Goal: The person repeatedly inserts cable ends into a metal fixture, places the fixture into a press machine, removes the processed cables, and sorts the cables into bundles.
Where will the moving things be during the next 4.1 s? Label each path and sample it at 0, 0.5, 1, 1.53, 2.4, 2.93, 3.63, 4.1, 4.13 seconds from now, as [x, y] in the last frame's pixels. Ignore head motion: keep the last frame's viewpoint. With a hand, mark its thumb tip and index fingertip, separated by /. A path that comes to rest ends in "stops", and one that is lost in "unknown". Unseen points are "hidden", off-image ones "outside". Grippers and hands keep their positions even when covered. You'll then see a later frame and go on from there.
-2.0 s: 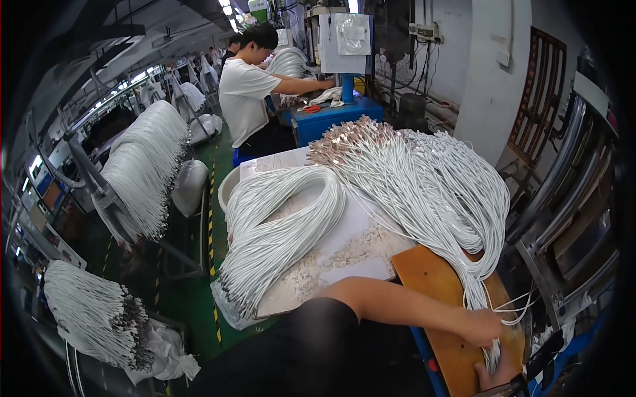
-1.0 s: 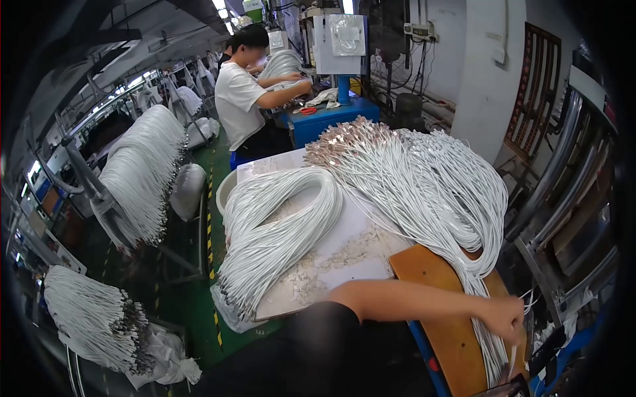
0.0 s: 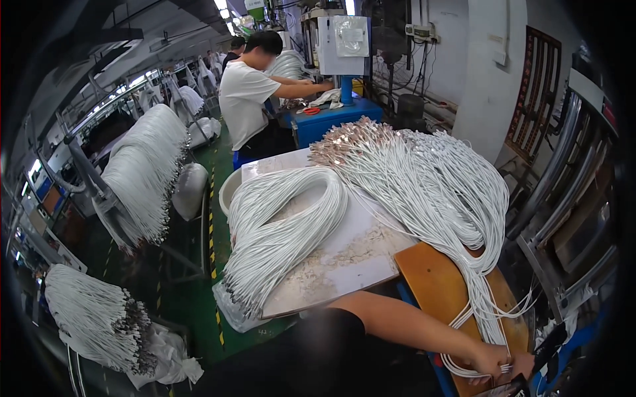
metal fixture bar: hidden hidden hidden hidden [527, 302] [534, 326] [523, 322] [530, 338] [528, 338]
small bunch of white cables: [457, 367] [471, 359] hidden hidden [459, 360] [452, 363] [448, 359] [459, 380] [462, 379]
left hand: [494, 380]/[491, 381] [528, 344]/[523, 349] [496, 340]/[502, 336] [520, 362]/[528, 360] [523, 346]/[516, 351] [513, 348]/[511, 351] [509, 352]/[507, 351] [522, 352]/[515, 356] [525, 353]/[515, 360]
right hand: [492, 368]/[503, 357] [531, 345]/[541, 335] [462, 292]/[466, 247] [328, 310]/[293, 257] [521, 351]/[529, 345] [534, 344]/[525, 345] [522, 342]/[512, 348] [526, 355]/[519, 359] [527, 358]/[518, 363]

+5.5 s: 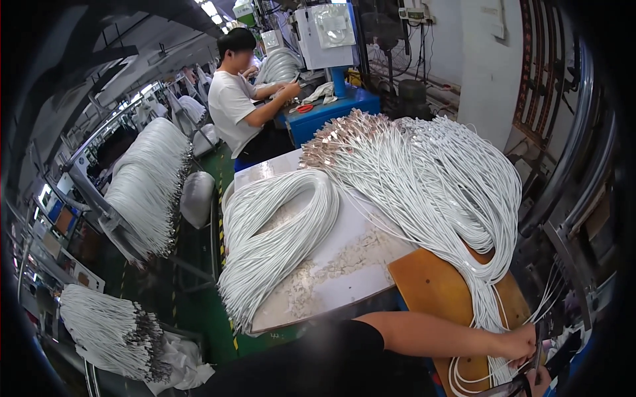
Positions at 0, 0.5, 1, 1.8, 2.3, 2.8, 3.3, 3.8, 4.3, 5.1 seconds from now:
metal fixture bar: [539, 349] hidden hidden [540, 341] [535, 360] [527, 382] [547, 332] [558, 323] hidden hidden
small bunch of white cables: [543, 303] [531, 298] [530, 296] [445, 182] hidden hidden hidden hidden hidden hidden
small bunch of white cables: [472, 382] [447, 355] [447, 355] [464, 370] [466, 382] [467, 395] [528, 364] [532, 321] [539, 313] [542, 312]
left hand: [533, 351]/[525, 358] [547, 309]/[543, 313] [546, 301]/[543, 307] [453, 162]/[448, 167] [253, 123]/[243, 117] [497, 218]/[495, 207] [511, 386]/[514, 376] [544, 305]/[540, 300] [542, 275]/[550, 267] [533, 282]/[537, 275]
right hand: [533, 370]/[533, 370] [563, 322]/[570, 312] [540, 209]/[551, 214] [547, 346]/[552, 342] unknown

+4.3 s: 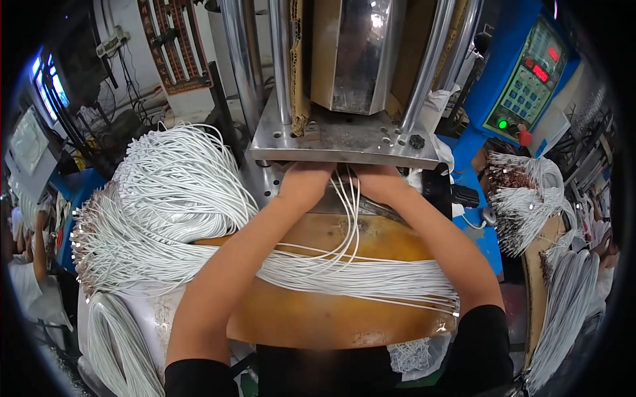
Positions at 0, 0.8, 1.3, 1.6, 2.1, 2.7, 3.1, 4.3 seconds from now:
left hand: [328, 171]/[330, 157] [324, 186]/[323, 176] [277, 342]/[273, 303] [275, 328]/[275, 296] [275, 325]/[277, 298] [296, 342]/[299, 306] [392, 287]/[382, 257] [350, 269]/[344, 265]
right hand: [352, 170]/[346, 158] [362, 174]/[364, 164] [339, 163]/[337, 149] [361, 203]/[361, 182] unknown

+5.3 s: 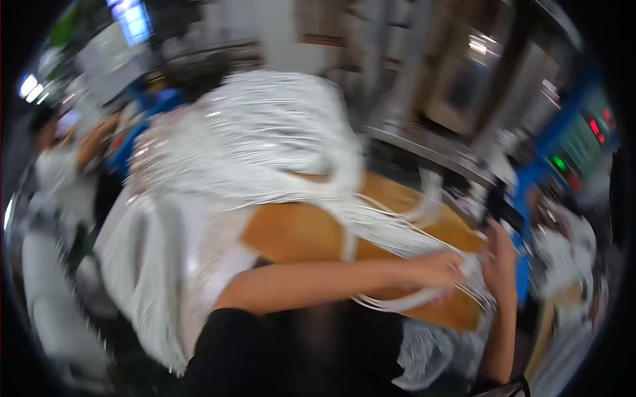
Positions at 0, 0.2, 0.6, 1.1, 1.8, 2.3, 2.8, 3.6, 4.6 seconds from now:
metal fixture bar: hidden [458, 204] [455, 210] [446, 202] [451, 210] [447, 218] [452, 224] [456, 235] [456, 235]
small bunch of white cables: [429, 198] [429, 198] [429, 198] [429, 198] [429, 198] [429, 198] [429, 198] [429, 198] [347, 152]
small bunch of white cables: [412, 301] [417, 272] [423, 263] [421, 269] [424, 273] [424, 271] [428, 277] [431, 269] [431, 269]
left hand: [464, 277]/[460, 284] [461, 236]/[457, 246] [449, 229]/[451, 230] [447, 240]/[444, 243] [446, 227]/[443, 234] [444, 222]/[438, 232] [455, 241]/[458, 184] [427, 188]/[415, 168] [355, 129]/[355, 154]
right hand: [488, 246]/[490, 222] [472, 237]/[471, 216] [462, 231]/[459, 223] [463, 221]/[452, 229] [461, 232]/[457, 232] [457, 239]/[458, 232] [466, 242]/[467, 246] [460, 204]/[464, 197] [461, 201]/[466, 207]

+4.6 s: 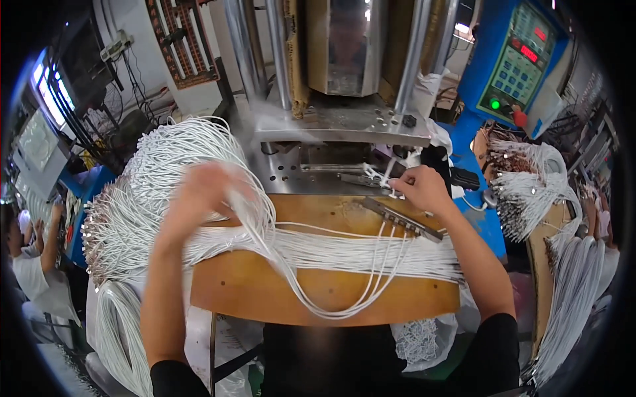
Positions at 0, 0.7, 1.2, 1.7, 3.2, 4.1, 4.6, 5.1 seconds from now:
metal fixture bar: [371, 183] [386, 188] [386, 188] [386, 188] hidden hidden hidden hidden
metal fixture bar: [400, 219] [406, 217] [388, 155] hidden hidden hidden hidden hidden
small bunch of white cables: [382, 270] [380, 274] [353, 217] [348, 202] [339, 208] stops
left hand: [231, 170]/[246, 192] [401, 235]/[397, 215] [371, 185]/[362, 185] [335, 161]/[333, 143] [282, 316]/[278, 275] [278, 310]/[280, 273] [267, 310]/[252, 264] [44, 258]/[39, 255]
right hand: [393, 184]/[402, 187] [425, 231]/[426, 224] [383, 139]/[380, 129] [361, 158]/[358, 145] [380, 135]/[370, 127] [414, 308]/[410, 268] [406, 306]/[408, 266] [409, 302]/[420, 283]

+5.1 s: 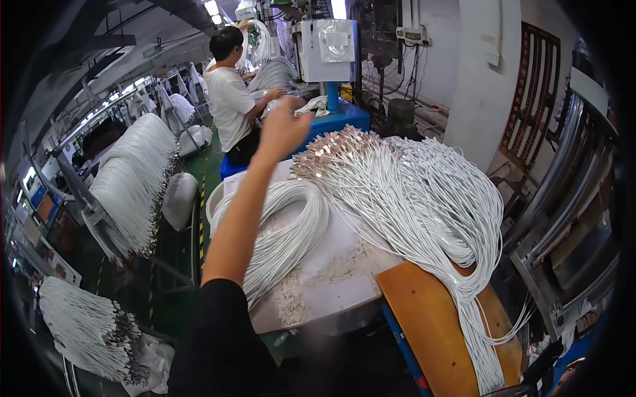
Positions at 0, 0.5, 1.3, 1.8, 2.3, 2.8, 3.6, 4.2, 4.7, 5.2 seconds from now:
small bunch of white cables: hidden hidden [494, 364] [502, 365] [504, 364] [500, 369] [462, 377] stops
left hand: [309, 113]/[301, 105] [483, 388]/[500, 368] [490, 358]/[487, 352] [495, 356]/[494, 351] [502, 350]/[495, 347] [493, 366]/[486, 356] [519, 356]/[513, 362] [497, 368]/[499, 367] [499, 367]/[500, 367] [504, 360]/[497, 364]
right hand: outside outside/[506, 374] [502, 367]/[509, 353] [503, 383]/[506, 380] [502, 381]/[513, 368] outside/[501, 394] [519, 364]/[528, 354] [522, 363]/[515, 363] [511, 360]/[511, 352] [516, 362]/[514, 354]

